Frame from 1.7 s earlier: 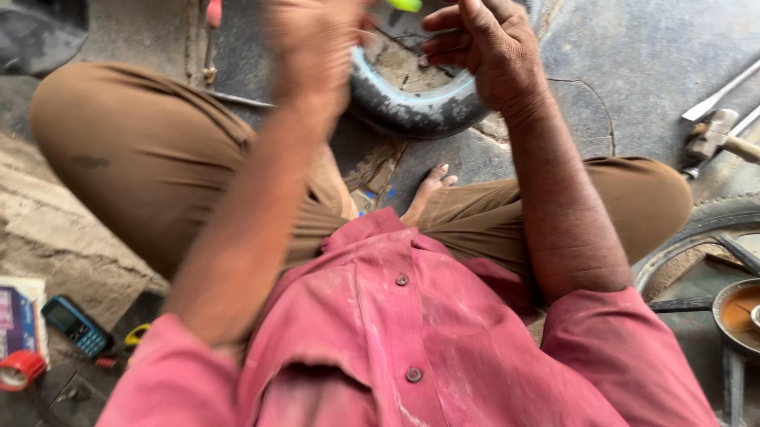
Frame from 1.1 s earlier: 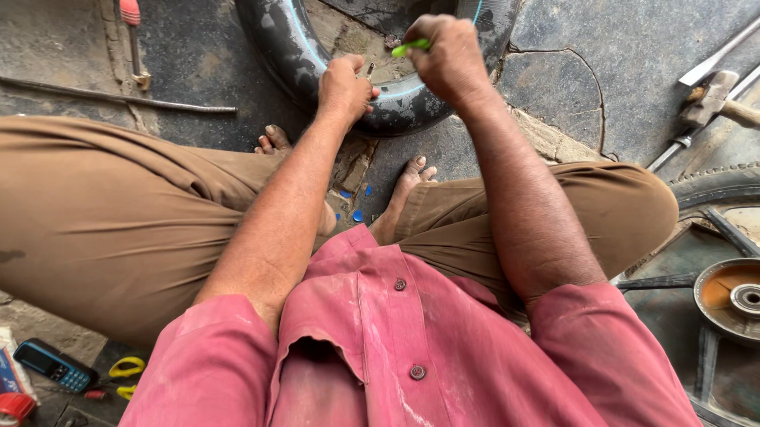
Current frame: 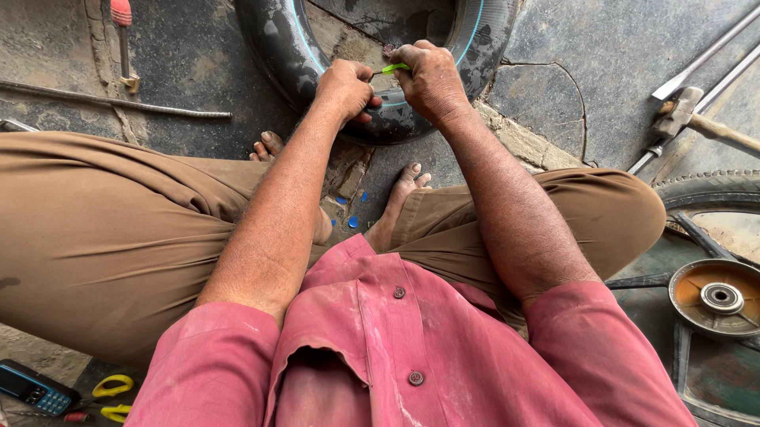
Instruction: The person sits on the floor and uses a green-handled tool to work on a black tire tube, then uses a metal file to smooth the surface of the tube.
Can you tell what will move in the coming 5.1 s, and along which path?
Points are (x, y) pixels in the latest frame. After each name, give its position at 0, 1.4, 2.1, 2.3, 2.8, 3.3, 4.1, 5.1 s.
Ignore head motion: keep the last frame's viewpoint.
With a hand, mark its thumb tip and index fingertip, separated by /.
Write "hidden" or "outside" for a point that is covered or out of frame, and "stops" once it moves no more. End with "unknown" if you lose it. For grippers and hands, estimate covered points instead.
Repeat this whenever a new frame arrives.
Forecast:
black rubber inner tube: (375, 42) (372, 45) (370, 46) (373, 41) (381, 29) (382, 20) outside outside
left hand: (367, 93)/(370, 71) (355, 74)/(354, 59) (365, 79)/(364, 84) (364, 69)/(361, 49) (369, 81)/(377, 71) (373, 72)/(374, 72) (370, 74)/(365, 74) (368, 74)/(365, 76)
right hand: (396, 69)/(395, 61) (372, 55)/(391, 56) (369, 57)/(379, 53) (375, 59)/(378, 57) (378, 60)/(380, 53) (373, 72)/(375, 56) (373, 64)/(378, 61) (372, 61)/(374, 52)

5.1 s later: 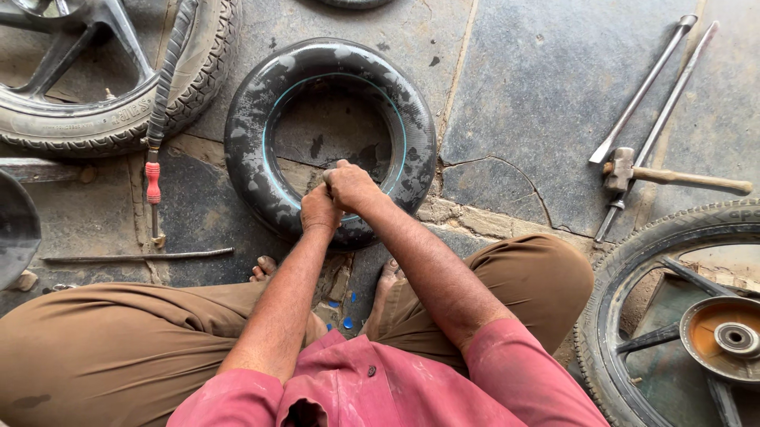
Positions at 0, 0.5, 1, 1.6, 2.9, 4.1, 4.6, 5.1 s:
black rubber inner tube: (331, 142) (328, 141) (329, 139) (330, 136) (328, 136) (311, 146) stops
green-handled valve tool: hidden hidden hidden hidden hidden (309, 178) (363, 196) (402, 209)
left hand: (336, 194)/(334, 196) (332, 189)/(332, 195) (334, 185)/(332, 190) (333, 186)/(332, 190) (327, 187)/(330, 188) (295, 196)/(293, 189) (311, 187)/(304, 166) (307, 174)/(298, 151)
right hand: (330, 188)/(332, 180) (327, 181)/(335, 178) (332, 182)/(340, 179) (329, 180)/(336, 178) (329, 178)/(336, 175) (305, 192)/(299, 184) (318, 191)/(311, 184) (348, 163)/(355, 162)

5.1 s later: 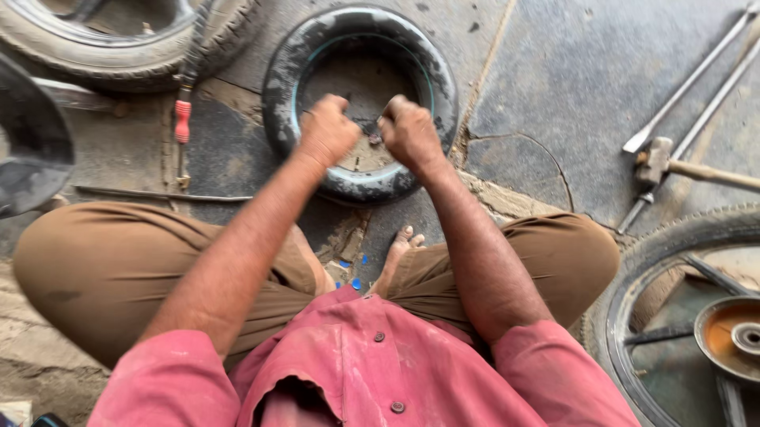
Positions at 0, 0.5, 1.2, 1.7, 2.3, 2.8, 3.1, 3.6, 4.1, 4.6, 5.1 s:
black rubber inner tube: (360, 104) (368, 116) (381, 62) (373, 74) (352, 57) (345, 62) (343, 61) (395, 83) (373, 104) (367, 128) (368, 150)
green-handled valve tool: (433, 175) (459, 192) (479, 133) (545, 90) hidden hidden hidden hidden hidden hidden hidden
left hand: (346, 125)/(339, 103) (303, 114)/(274, 113) (315, 34)/outside (371, 76)/(380, 35) (331, 81)/(271, 13) (362, 93)/outside (369, 24)/(368, 13) (358, 107)/(332, 61) (340, 105)/(298, 96) (334, 114)/(304, 122) (335, 137)/(312, 149)
right hand: (387, 118)/(394, 118) (467, 156)/(467, 156) (496, 103)/(496, 105) (578, 50)/(577, 54) (446, 41)/(449, 41) (423, 53)/(423, 51) (475, 42)/(471, 39) (493, 51)/(491, 49) (436, 56)/(440, 57) (413, 78)/(418, 77) (415, 111)/(418, 111)

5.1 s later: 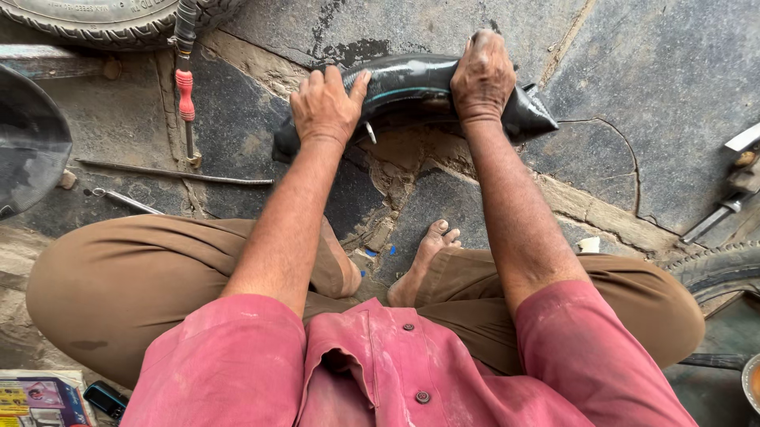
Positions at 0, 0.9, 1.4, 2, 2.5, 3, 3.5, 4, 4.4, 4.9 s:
black rubber inner tube: (406, 90) (406, 97) (404, 98) (401, 105) (402, 106) (402, 107) (399, 110) (398, 114) (398, 129) (383, 113)
left hand: (367, 73)/(337, 85) (366, 93)/(333, 85) (365, 93)/(331, 83) (366, 95)/(332, 92) (370, 96)/(334, 90) (369, 95)/(333, 86) (369, 165)/(363, 106) (374, 163)/(361, 104) (358, 160)/(355, 131) (387, 94)/(374, 85)
right hand: (473, 38)/(477, 38) (459, 59)/(465, 55) (455, 57)/(461, 52) (452, 65)/(459, 59) (452, 70)/(458, 62) (452, 70)/(458, 63) (449, 75)/(451, 66) (450, 79)/(453, 70) (437, 87)/(448, 71) (428, 74)/(424, 78)

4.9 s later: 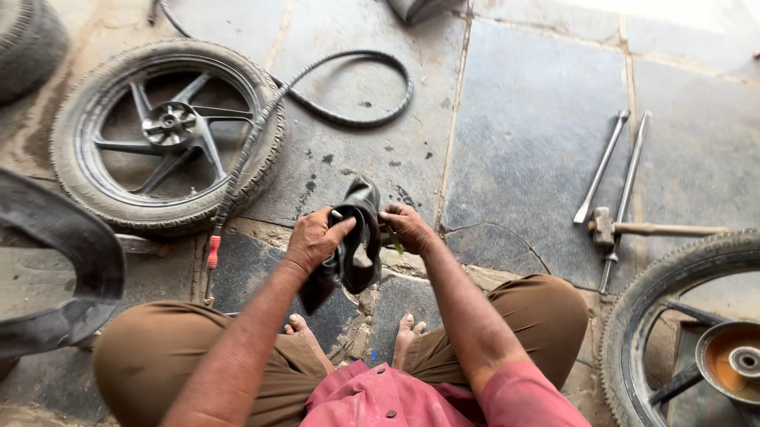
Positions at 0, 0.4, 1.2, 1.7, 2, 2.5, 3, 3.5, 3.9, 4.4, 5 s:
black rubber inner tube: (353, 241) (370, 215) (348, 212) (354, 215) (363, 222) stops
green-handled valve tool: (398, 244) (392, 229) hidden hidden hidden hidden hidden (392, 199) (399, 194) stops
left hand: (352, 223)/(344, 222) (395, 218)/(344, 172) (366, 199)/(322, 168) (366, 189)/(340, 178) (377, 194)/(354, 189) (382, 197)/(357, 190) (386, 204)/(362, 190) (381, 199)/(354, 191) stops
right hand: (378, 214)/(377, 218) (376, 193)/(366, 181) (379, 185)/(382, 182) (391, 199)/(392, 196) (381, 206)/(385, 198) (379, 207)/(383, 200) (380, 211)/(389, 198) (398, 201)/(405, 183) (394, 192)/(401, 185) (397, 191)/(403, 191) (395, 194)/(400, 192)

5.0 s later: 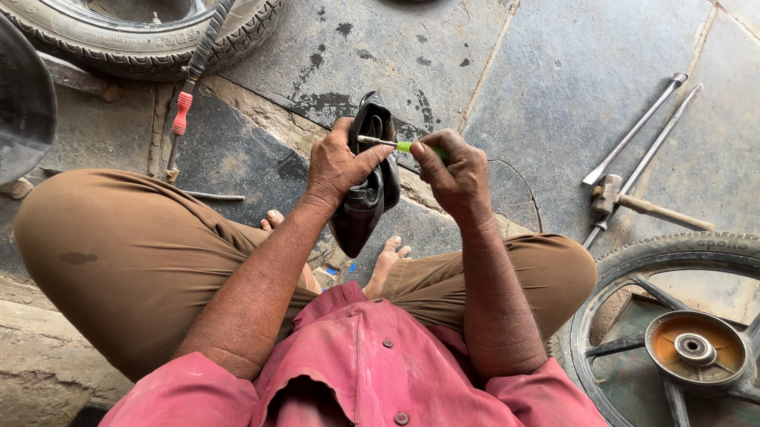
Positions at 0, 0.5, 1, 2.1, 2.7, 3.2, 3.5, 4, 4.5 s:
black rubber inner tube: (367, 177) (366, 176) (366, 176) (367, 177) (363, 174) (362, 171) (358, 166) (361, 159) (362, 161)
green-handled valve tool: (414, 148) (415, 148) (406, 149) (412, 157) (406, 165) (398, 164) (396, 173) hidden hidden
left hand: (390, 150)/(362, 130) (390, 151)/(362, 132) (391, 152)/(362, 128) (388, 157)/(362, 124) (386, 158)/(363, 124) (380, 157)/(360, 120) (375, 158)/(357, 116) (370, 150)/(358, 112) (374, 159)/(348, 117)
right hand: (414, 147)/(418, 146) (411, 150)/(418, 145) (409, 146)/(417, 151) (399, 160)/(411, 151) (390, 163)/(402, 153) (384, 157)/(392, 161) (378, 168)/(389, 161) (379, 161)/(380, 169) (382, 167)/(385, 173)

